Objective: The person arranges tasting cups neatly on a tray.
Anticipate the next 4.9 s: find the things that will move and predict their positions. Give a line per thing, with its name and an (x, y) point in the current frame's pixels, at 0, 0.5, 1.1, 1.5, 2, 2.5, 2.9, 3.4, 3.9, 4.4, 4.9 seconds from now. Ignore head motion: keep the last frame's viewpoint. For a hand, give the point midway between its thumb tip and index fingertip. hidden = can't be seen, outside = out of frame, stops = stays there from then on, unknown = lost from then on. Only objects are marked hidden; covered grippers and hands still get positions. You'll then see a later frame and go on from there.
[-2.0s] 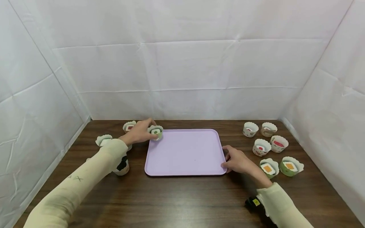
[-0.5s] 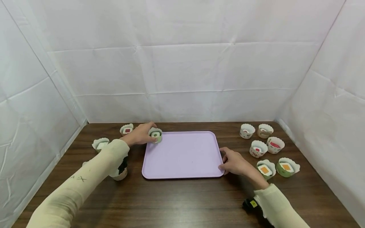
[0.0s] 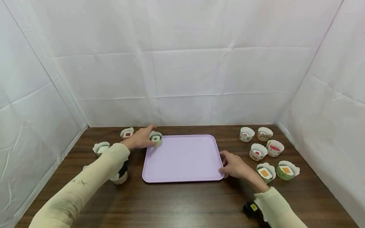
left hand: (159, 134) (159, 133) (151, 125) (140, 124) (130, 127) (131, 131) (134, 130) (134, 130) (134, 132) (134, 132) (137, 128)

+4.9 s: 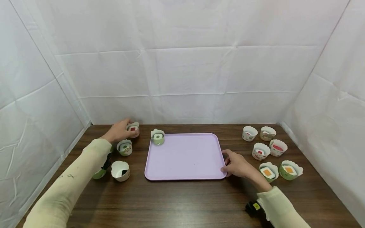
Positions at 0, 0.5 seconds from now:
pink paper cup with red-centered sushi roll: (133, 130) (144, 126)
left hand: (140, 126) (151, 123)

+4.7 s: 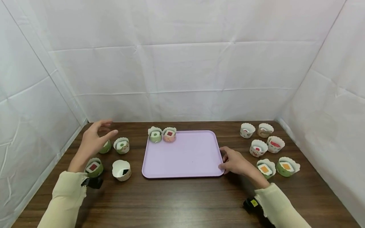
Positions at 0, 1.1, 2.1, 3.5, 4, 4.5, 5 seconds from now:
green paper cup with pale sushi piece: (103, 146) (103, 146) (102, 144) (124, 133) (143, 132) (165, 127) (180, 126)
left hand: (119, 125) (109, 137) (110, 139) (130, 129) (149, 128) (171, 125) (185, 124)

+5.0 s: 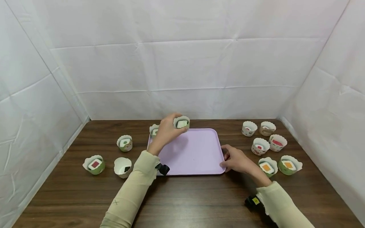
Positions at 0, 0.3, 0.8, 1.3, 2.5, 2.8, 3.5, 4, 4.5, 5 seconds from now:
green paper cup with pale sushi piece: (182, 124) (185, 126) (185, 130) stops
left hand: (186, 122) (189, 124) (189, 128) (190, 128) (187, 131) (174, 133) (132, 133) (130, 140) stops

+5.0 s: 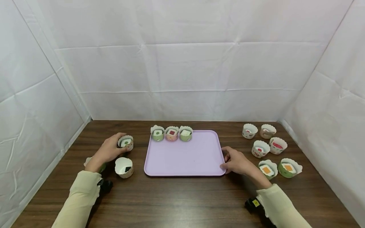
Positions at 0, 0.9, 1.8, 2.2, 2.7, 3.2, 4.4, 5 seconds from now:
floral paper cup with green-centered sushi roll: (126, 143) (127, 142) (142, 137) (154, 136) (168, 135) (185, 131) (201, 134) (201, 134)
left hand: (133, 139) (132, 138) (148, 134) (159, 134) (172, 132) (188, 128) (204, 131) (204, 131)

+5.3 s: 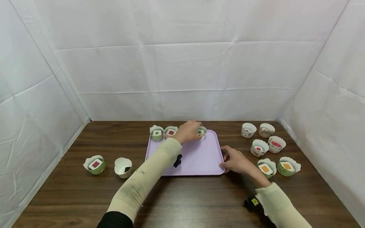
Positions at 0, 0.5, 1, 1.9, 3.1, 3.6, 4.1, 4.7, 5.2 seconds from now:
green paper cup with red-centered sushi roll: (95, 165) (95, 165) (95, 165) (95, 165) (95, 165) (96, 165) (97, 165) (97, 164) (100, 157)
left hand: (203, 130) (204, 129) (192, 134) (143, 139) (105, 153) (105, 160) (105, 161) (104, 160) (108, 153)

